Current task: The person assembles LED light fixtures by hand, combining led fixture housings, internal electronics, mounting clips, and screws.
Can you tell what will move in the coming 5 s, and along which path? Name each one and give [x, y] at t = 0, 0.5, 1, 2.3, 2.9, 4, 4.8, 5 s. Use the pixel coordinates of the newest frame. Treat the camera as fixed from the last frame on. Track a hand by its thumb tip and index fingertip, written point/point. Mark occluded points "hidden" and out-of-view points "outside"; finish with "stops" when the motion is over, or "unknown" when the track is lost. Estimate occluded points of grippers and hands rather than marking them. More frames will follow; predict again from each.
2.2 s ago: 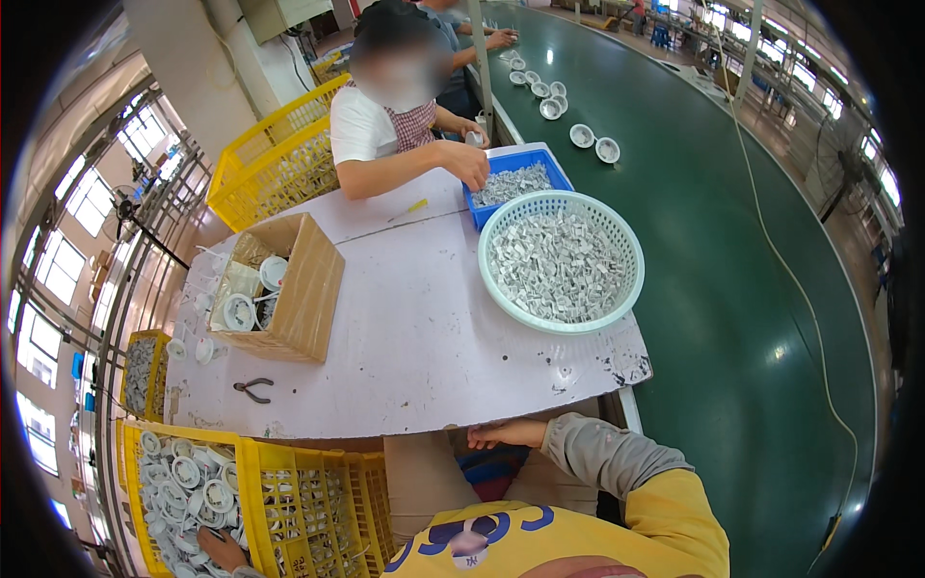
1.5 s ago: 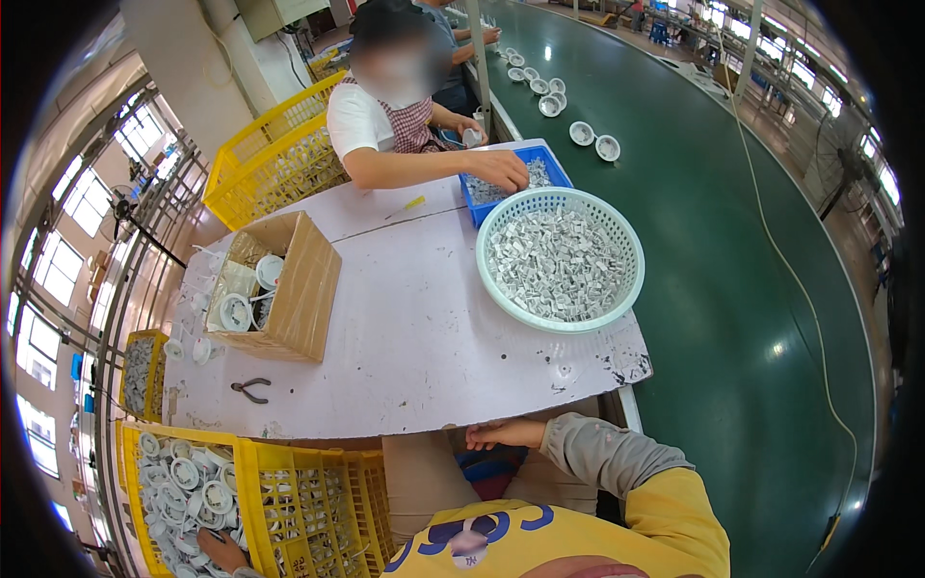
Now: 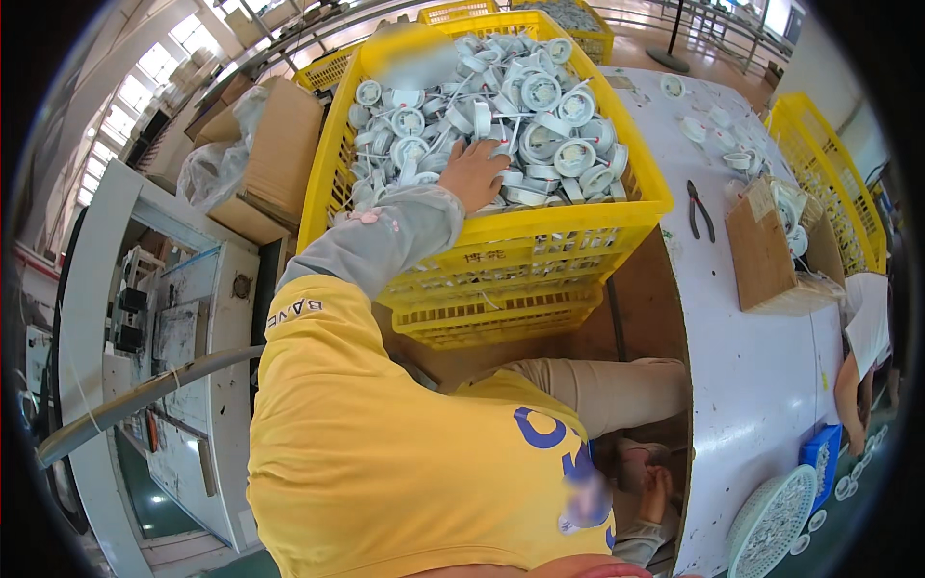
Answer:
left hand: [497, 179]/[506, 159] [434, 167]/[431, 152] [527, 132]/[523, 105] [460, 161]/[463, 147] [510, 161]/[507, 134] [504, 151]/[494, 122] [517, 158]/[512, 124] [514, 161]/[508, 126]
right hand: [661, 471]/[658, 468] [666, 467]/[661, 463] [656, 478]/[654, 475] [663, 478]/[661, 474] [678, 448]/[675, 445] [668, 476]/[665, 473] [695, 449]/[694, 445] [702, 437]/[702, 433]

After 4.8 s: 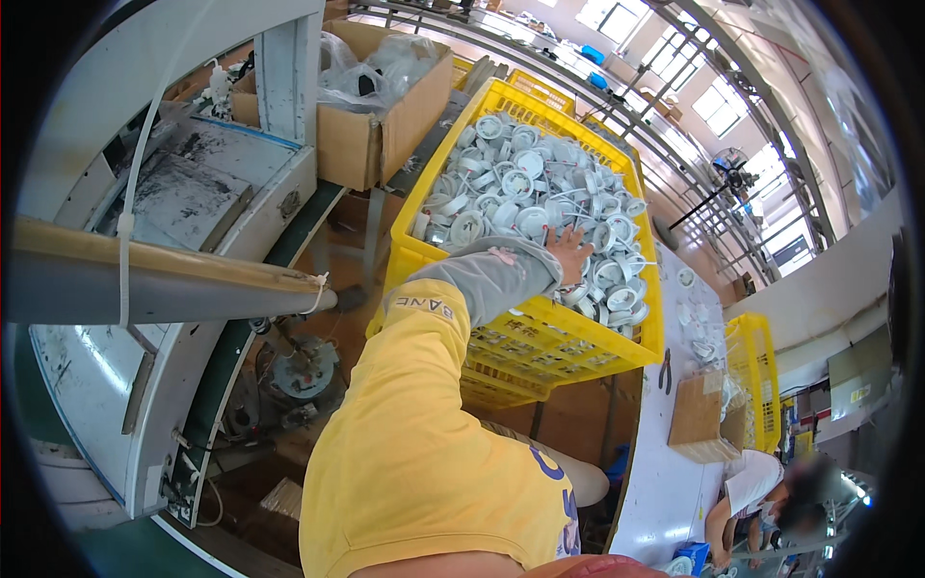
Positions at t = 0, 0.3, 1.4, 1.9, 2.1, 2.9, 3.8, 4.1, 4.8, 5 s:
left hand: [579, 273]/[589, 247] [577, 275]/[587, 247] [618, 239]/[620, 211] [596, 212]/[591, 209] [571, 208]/[563, 207] [546, 194]/[539, 188] outside outside outside outside
right hand: [577, 541]/[577, 538] [585, 533]/[585, 530] [525, 552]/[525, 553] [531, 540]/[534, 540] [532, 541]/[536, 541] [528, 528]/[528, 525] outside outside outside outside

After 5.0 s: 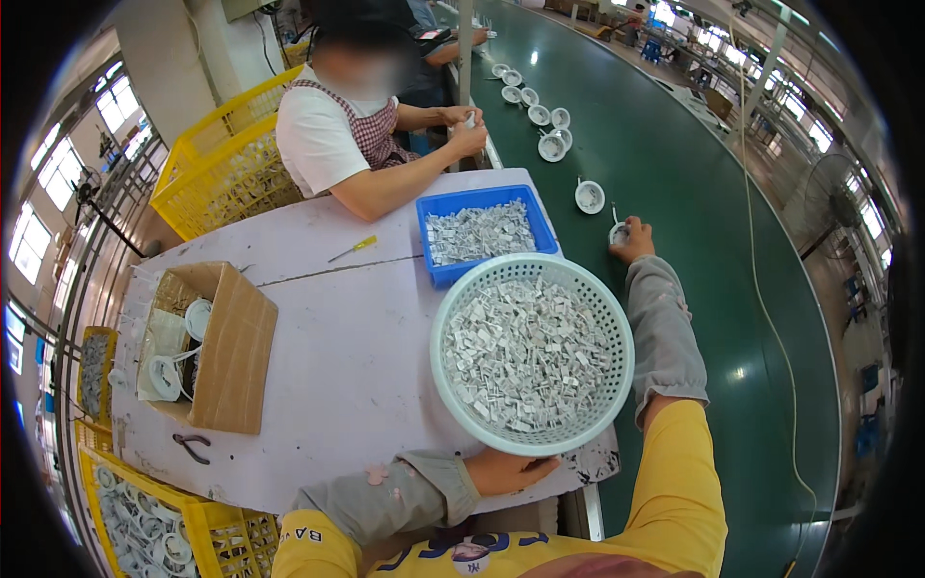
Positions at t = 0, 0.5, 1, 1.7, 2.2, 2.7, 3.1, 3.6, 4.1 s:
round white LED housing with wire: [619, 236] [719, 466] outside outside outside [361, 546] [362, 530] outside [499, 570]
left hand: [556, 465]/[563, 444] [542, 446]/[536, 443] [510, 503]/[522, 495] [488, 557]/[490, 515] [421, 532]/[427, 506] [375, 520]/[400, 488] [373, 498]/[395, 474] [484, 539]/[489, 513] [504, 543]/[510, 522]
right hand: [613, 246]/[628, 219] [683, 457]/[734, 413] [578, 566]/[614, 537] outside/[505, 541] outside/[470, 545] [531, 369]/[537, 348] [527, 384]/[524, 367] [506, 567]/[509, 534] [532, 546]/[525, 533]

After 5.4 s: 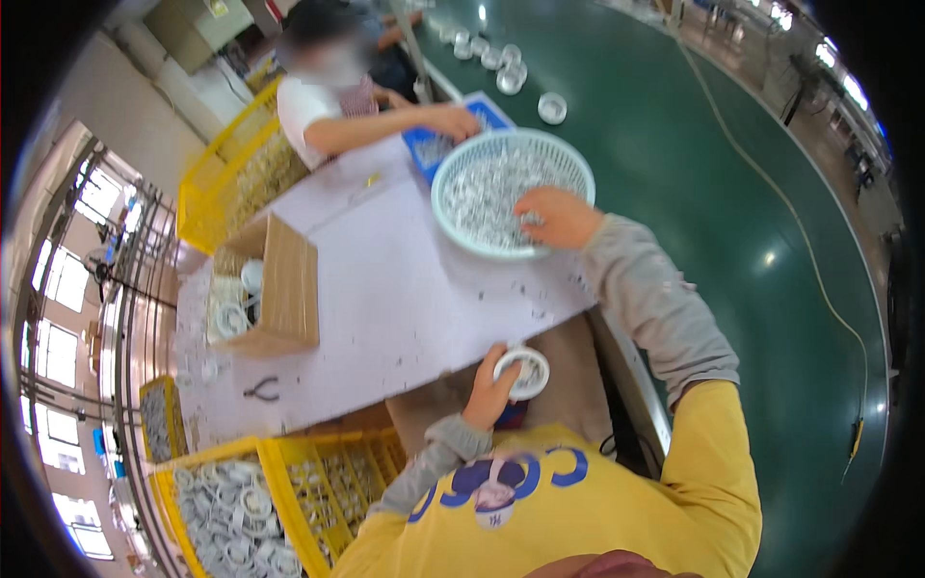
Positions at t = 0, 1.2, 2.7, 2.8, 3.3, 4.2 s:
round white LED housing with wire: [522, 373] [504, 367] [513, 341] [511, 341] [516, 345] [541, 365]
left hand: [518, 365]/[517, 351] [500, 360]/[496, 346] [507, 335]/[504, 329] [508, 334]/[505, 329] [510, 337]/[509, 328] [538, 357]/[534, 341]
right hand: [527, 229]/[521, 215] [510, 228]/[507, 220] [552, 312]/[545, 304] [553, 308]/[551, 305] [549, 318]/[546, 315] [551, 338]/[545, 338]

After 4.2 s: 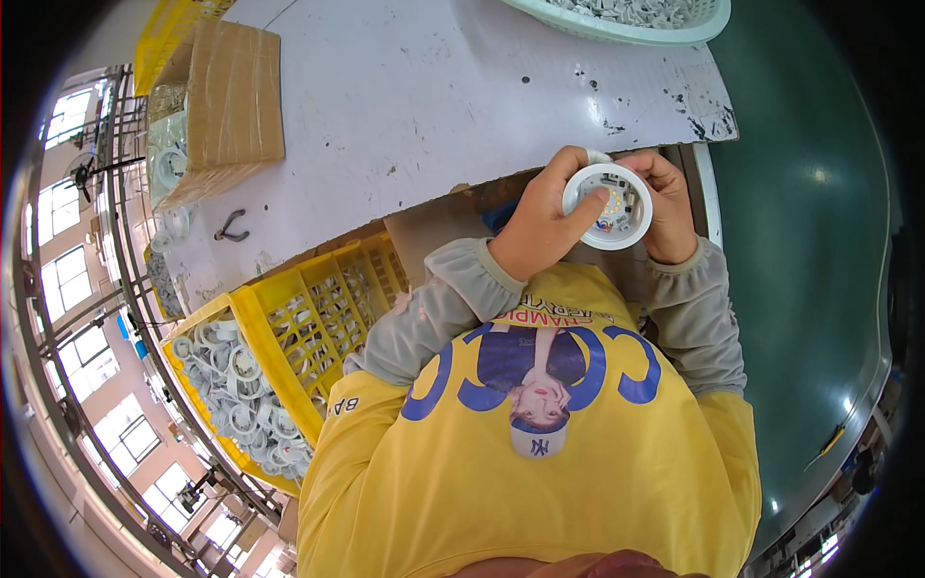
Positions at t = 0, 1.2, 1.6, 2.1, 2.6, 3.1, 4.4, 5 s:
round white LED housing with wire: [607, 205] [606, 233] [604, 237] [599, 241] [598, 240] [596, 218] [579, 213] [244, 282]
left hand: [607, 196]/[604, 169] [605, 230]/[597, 211] [600, 230]/[593, 213] [595, 206]/[591, 215] [595, 205]/[590, 215] [589, 198]/[590, 204] [562, 178]/[597, 177] [229, 306]/[246, 277]
right hand: [626, 170]/[617, 166] [616, 222]/[611, 211] [614, 229]/[614, 224] [603, 227]/[614, 232] [601, 224]/[613, 230] [609, 212]/[613, 214] [605, 227]/[609, 200] [642, 139]/[621, 142]

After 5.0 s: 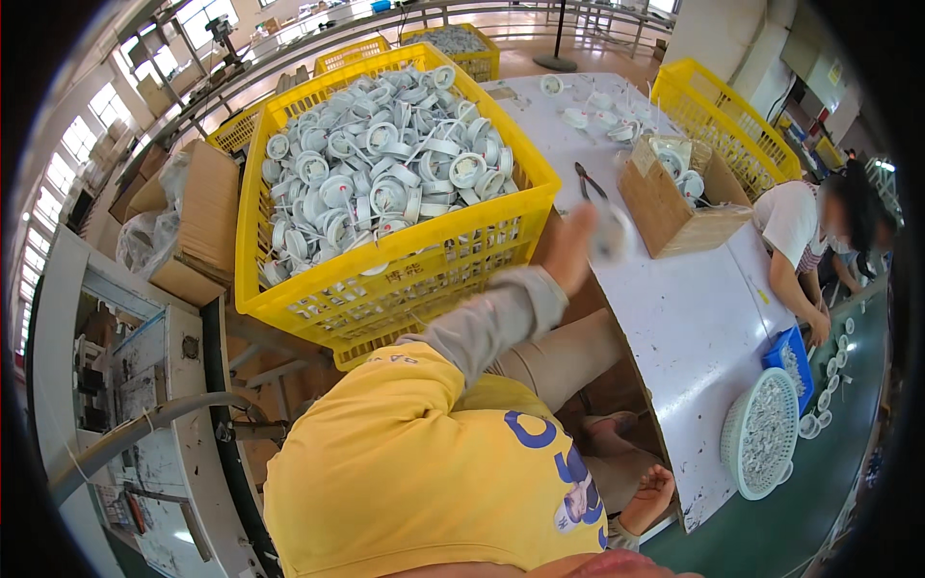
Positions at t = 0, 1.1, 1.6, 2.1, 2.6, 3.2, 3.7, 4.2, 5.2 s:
round white LED housing with wire: [785, 471] [785, 471] [777, 474] [765, 504] [742, 516] [684, 435] [673, 396] [641, 431] [660, 471]
left hand: [595, 213]/[602, 228] [711, 426]/[707, 424] [682, 455]/[682, 459] [676, 459]/[677, 462] [698, 441]/[700, 445] [673, 436]/[685, 434] [675, 394]/[676, 408] [632, 423]/[631, 429] [636, 465]/[637, 462]
right hand: [673, 483]/[665, 473] [732, 524]/[740, 522] [762, 473]/[788, 480] [752, 501]/[767, 511] [686, 518]/[731, 514] [691, 484]/[740, 470] [736, 436]/[742, 434] [753, 443]/[751, 447] [650, 476]/[656, 471]

